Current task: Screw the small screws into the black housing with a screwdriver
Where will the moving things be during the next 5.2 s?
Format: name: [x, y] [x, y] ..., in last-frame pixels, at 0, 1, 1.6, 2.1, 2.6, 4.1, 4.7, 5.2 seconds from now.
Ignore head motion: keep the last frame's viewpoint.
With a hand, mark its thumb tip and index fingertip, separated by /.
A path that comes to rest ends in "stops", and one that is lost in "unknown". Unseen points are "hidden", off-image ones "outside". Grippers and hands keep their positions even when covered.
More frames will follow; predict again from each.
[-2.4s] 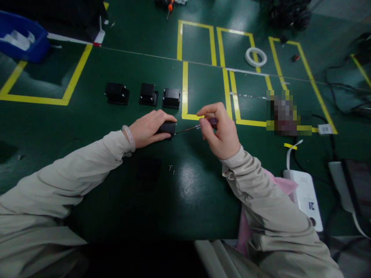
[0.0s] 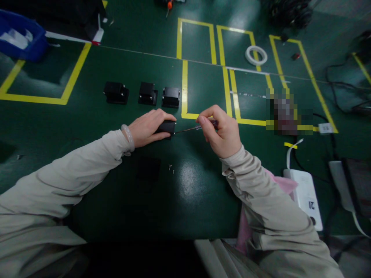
right hand: [198, 116]/[199, 123] [199, 117]/[196, 118] [201, 116]/[196, 115] [201, 116]/[197, 115] [200, 117]/[197, 118] [195, 119]/[197, 125] [202, 116]/[199, 114] [201, 119]/[199, 110]

